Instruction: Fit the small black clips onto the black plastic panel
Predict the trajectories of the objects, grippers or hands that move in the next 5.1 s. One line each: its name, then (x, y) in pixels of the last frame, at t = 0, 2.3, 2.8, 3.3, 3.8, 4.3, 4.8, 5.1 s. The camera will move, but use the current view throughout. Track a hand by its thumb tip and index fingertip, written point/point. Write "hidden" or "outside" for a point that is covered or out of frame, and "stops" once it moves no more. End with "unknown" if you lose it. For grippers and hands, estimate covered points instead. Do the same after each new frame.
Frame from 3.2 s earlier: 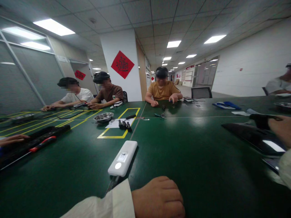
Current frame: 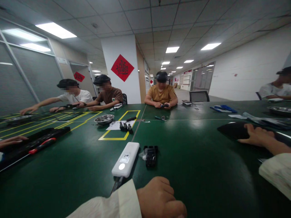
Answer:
left hand: outside/(181, 213) (180, 208)/(185, 204) (181, 209)/(185, 206) (177, 204)/(186, 206) (180, 216)/(186, 216) stops

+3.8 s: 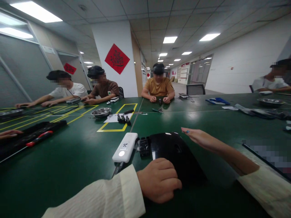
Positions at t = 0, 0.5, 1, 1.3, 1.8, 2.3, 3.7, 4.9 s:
small black clip with clear tape: (144, 147) (144, 147) (145, 147) (144, 147) (163, 132) (180, 136) (174, 137) (174, 140)
glossy black plastic panel: (176, 156) (176, 156) (176, 156) (176, 156) (176, 158) (175, 157) (174, 162) (173, 162)
left hand: (174, 190)/(180, 189) (175, 190)/(180, 190) (175, 189)/(181, 189) (175, 189)/(181, 189) (172, 178)/(179, 181) (174, 183)/(180, 185) (162, 150)/(168, 158) (164, 148)/(166, 149)
right hand: (187, 132)/(180, 129) (181, 129)/(176, 127) (145, 153)/(143, 135) (142, 158)/(140, 137) (163, 138)/(160, 123) (177, 139)/(176, 126) (175, 146)/(172, 147) (170, 144)/(168, 132)

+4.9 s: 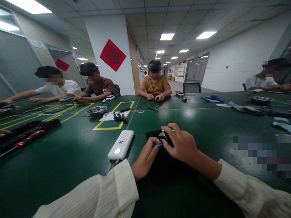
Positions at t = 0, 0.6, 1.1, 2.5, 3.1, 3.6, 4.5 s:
small black clip with clear tape: (168, 136) (179, 131) hidden (181, 137) (181, 137) (182, 137) (178, 138)
glossy black plastic panel: (168, 157) (171, 144) hidden (169, 139) (172, 137) (170, 141) (166, 141)
left hand: (158, 145)/(160, 145) (141, 129)/(141, 128) (158, 141)/(158, 139) (161, 136)/(161, 140) (162, 139)/(161, 142) (162, 142)/(161, 145) (161, 140)/(161, 144)
right hand: (165, 140)/(162, 129) (184, 125)/(179, 118) unknown

